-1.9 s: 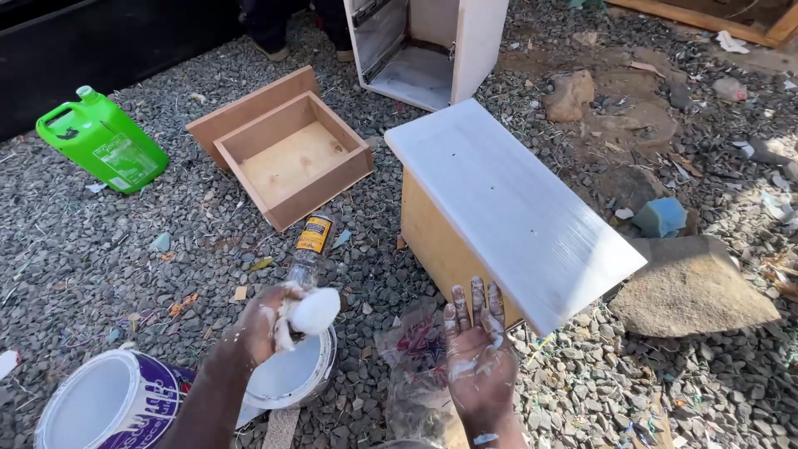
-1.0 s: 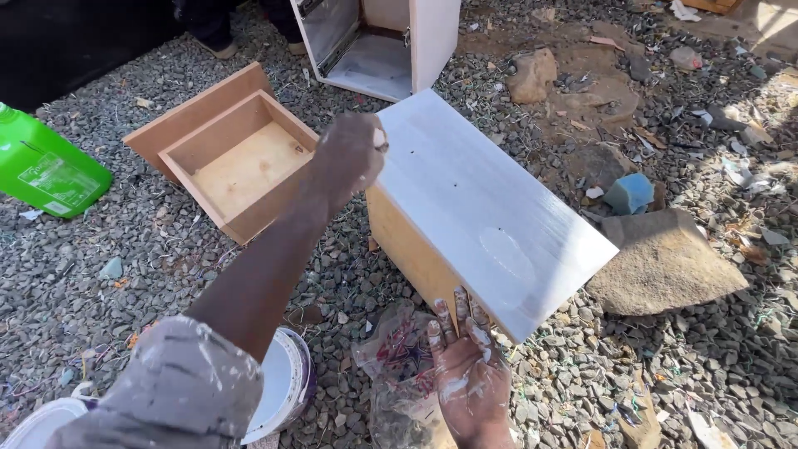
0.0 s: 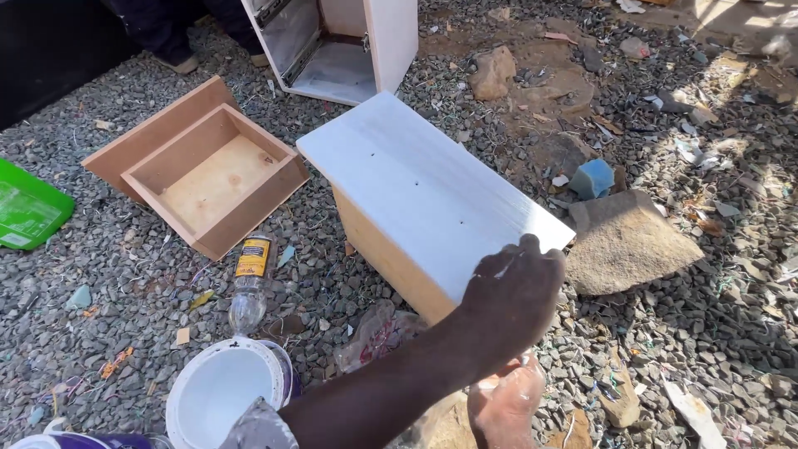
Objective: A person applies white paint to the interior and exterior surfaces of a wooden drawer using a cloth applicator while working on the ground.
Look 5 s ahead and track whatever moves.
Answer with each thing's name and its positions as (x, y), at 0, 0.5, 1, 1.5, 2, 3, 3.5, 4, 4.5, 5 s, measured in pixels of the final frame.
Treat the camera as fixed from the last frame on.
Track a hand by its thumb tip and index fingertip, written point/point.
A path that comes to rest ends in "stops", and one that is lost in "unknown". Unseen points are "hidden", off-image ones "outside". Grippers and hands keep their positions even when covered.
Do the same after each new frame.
white paint-soaked cloth: (539, 256) (380, 130) (529, 303) (246, 406) (243, 405) (480, 176) (581, 207) (475, 163) (382, 110) (525, 167)
left hand: (538, 286)/(546, 269) (375, 120)/(372, 110) (525, 300)/(520, 308) (259, 406)/(236, 360) (243, 398)/(244, 386) (481, 176)/(494, 174) (585, 206)/(585, 210) (477, 146)/(475, 148) (375, 85)/(392, 92) (519, 167)/(524, 161)
right hand: (516, 355)/(510, 342) (575, 348)/(544, 308) (586, 337)/(539, 301) (527, 359)/(509, 348) (565, 372)/(542, 351) (614, 274)/(590, 256) (637, 298)/(596, 270) (625, 287)/(611, 299) (639, 290)/(622, 303) (627, 292)/(598, 265)

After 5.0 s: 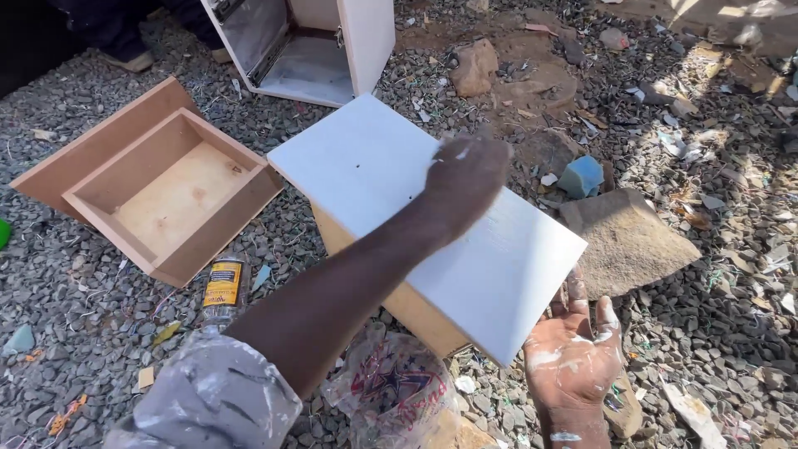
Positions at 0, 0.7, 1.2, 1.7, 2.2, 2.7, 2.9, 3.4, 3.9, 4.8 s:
white paint-soaked cloth: (494, 168) (547, 229) (532, 317) (597, 338) (632, 221) (428, 327) (355, 425) outside outside (296, 207)
left hand: (487, 168)/(493, 162) (554, 215)/(566, 205) (560, 329)/(559, 325) (606, 422)/(596, 421) (642, 209)/(614, 211) (454, 399)/(472, 383) (357, 438)/(357, 410) outside outside (282, 206)/(281, 194)
right hand: (606, 303)/(575, 274) (537, 350)/(518, 331) (483, 360)/(470, 343) (480, 338)/(473, 348) (460, 360)/(484, 319) (468, 361)/(464, 342) (470, 380)/(467, 352) (476, 371)/(453, 344) (508, 387)/(489, 375) (528, 375)/(536, 335)

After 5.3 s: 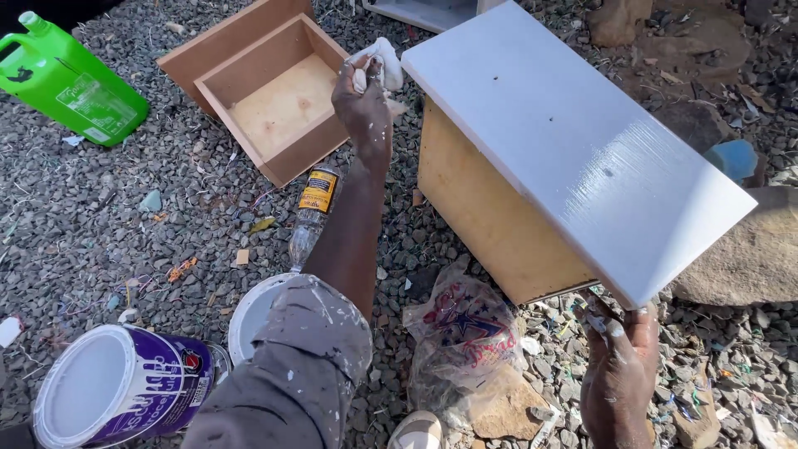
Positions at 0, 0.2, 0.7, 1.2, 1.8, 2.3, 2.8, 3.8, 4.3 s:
white paint-soaked cloth: (379, 70) (372, 65) (649, 322) (467, 121) (540, 144) (462, 66) outside outside outside
left hand: (378, 69)/(374, 57) (370, 64)/(365, 55) (626, 359)/(646, 336) (449, 140)/(482, 113) (537, 166)/(545, 158) (480, 69)/(479, 97) outside outside outside
right hand: (616, 321)/(634, 283) (606, 331)/(629, 287) (629, 322)/(616, 291) (623, 321)/(623, 288) (622, 313)/(624, 283) (620, 322)/(612, 285) (633, 350)/(609, 338) outside outside

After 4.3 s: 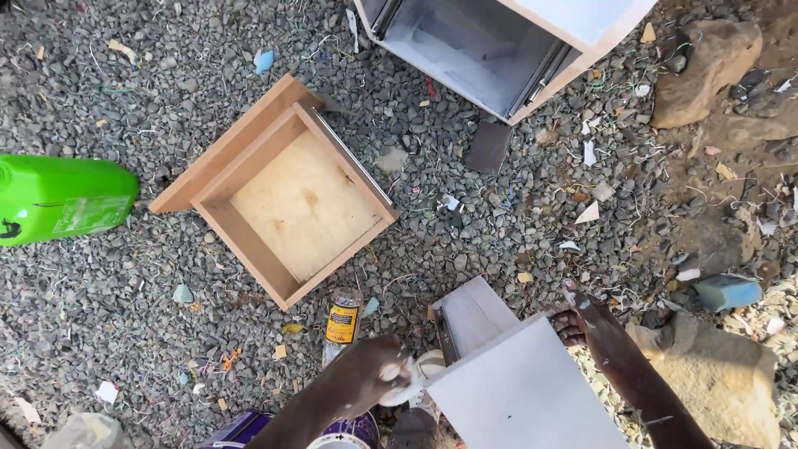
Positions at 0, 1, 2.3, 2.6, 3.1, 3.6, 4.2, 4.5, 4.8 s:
white paint-soaked cloth: (401, 383) (536, 329) (461, 276) (458, 348) (394, 392) (462, 388) (453, 393) (451, 384) (453, 395)
white-painted wooden drawer: (521, 387) (521, 387) (521, 387) (521, 387) (521, 387) (512, 421) (521, 427) (530, 405) (564, 366)
left hand: (399, 385)/(408, 376) (550, 310)/(555, 309) (461, 288)/(451, 249) (463, 352)/(475, 293) (416, 376)/(408, 350) (484, 366)/(475, 356) (460, 374)/(462, 356) (450, 358)/(453, 344) (441, 364)/(449, 364)
right hand: (583, 322)/(572, 282) outside outside outside outside outside outside outside outside/(746, 424)

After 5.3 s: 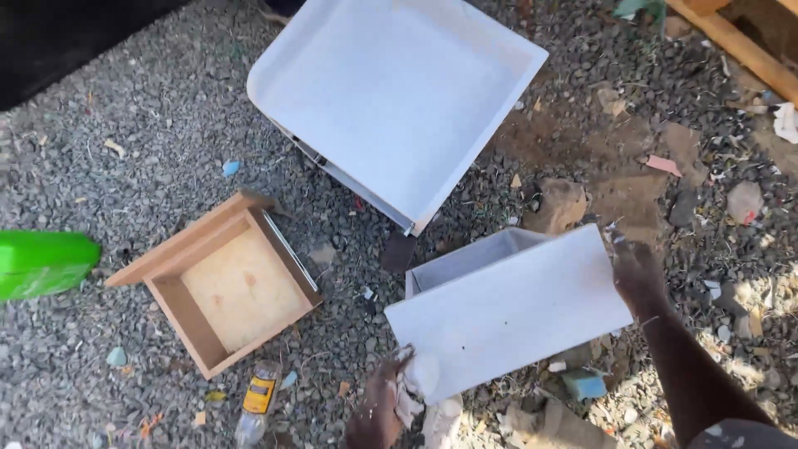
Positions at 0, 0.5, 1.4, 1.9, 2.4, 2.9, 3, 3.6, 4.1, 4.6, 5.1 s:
white paint-soaked cloth: (416, 380) (429, 383) (312, 423) (144, 448) (148, 339) (165, 278) (138, 290) (182, 315) (149, 366) (236, 348) (134, 342)
white-painted wooden drawer: (509, 309) (522, 275) (305, 220) stops
unpainted wooden drawer: (224, 287) (224, 287) (224, 287) (224, 287) (224, 287) (223, 241) (198, 244) (254, 221) (148, 240) (144, 231) (182, 265)
clear plastic bottle with yellow label: (257, 403) (257, 403) (257, 403) (257, 403) (257, 403) (257, 403) (257, 403) (257, 403) (257, 403) (207, 341) (52, 328)
left hand: (404, 395)/(406, 358) (417, 364)/(426, 355) (296, 424)/(299, 413) outside/(149, 435) (136, 328)/(147, 318) (184, 281)/(152, 264) (120, 296)/(139, 276) (172, 307)/(199, 303) (130, 371)/(149, 362) (208, 332)/(241, 335) (121, 341)/(125, 342)
right hand: (619, 239)/(611, 260) (616, 204)/(639, 206) (345, 386)/(350, 364) (263, 371)/(274, 370) (179, 242)/(194, 261) (191, 181)/(203, 188) (180, 197)/(184, 204) (298, 235)/(291, 247) (165, 296)/(155, 275) (191, 301)/(173, 300) (181, 345)/(193, 344)

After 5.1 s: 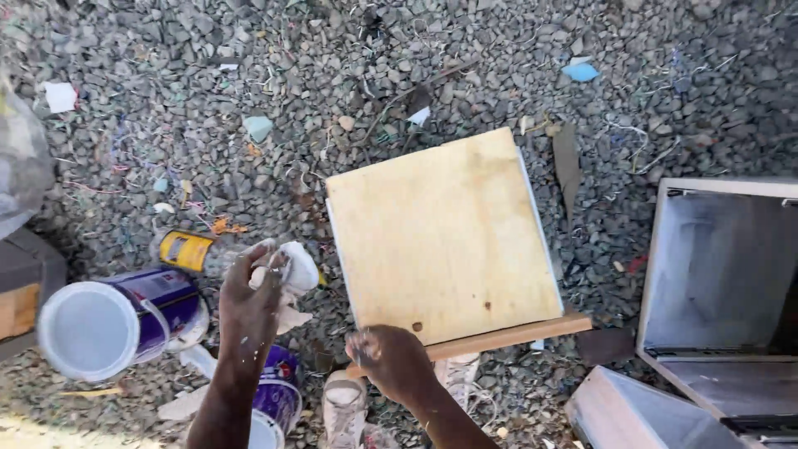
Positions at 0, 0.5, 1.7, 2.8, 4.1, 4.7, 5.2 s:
white paint-soaked cloth: (289, 277) (387, 169) (327, 189) (318, 358) (194, 215) outside outside
unpainted wooden drawer: (443, 247) (432, 193) (398, 188) (458, 276) (435, 343) (463, 257) (482, 242)
left hand: (279, 267)/(271, 251) (382, 177)/(368, 146) (308, 185)/(318, 153) (373, 368)/(320, 339) (235, 235)/(192, 207) outside outside/(231, 443)
right hand: (350, 353)/(355, 350) (429, 154)/(459, 112) unknown

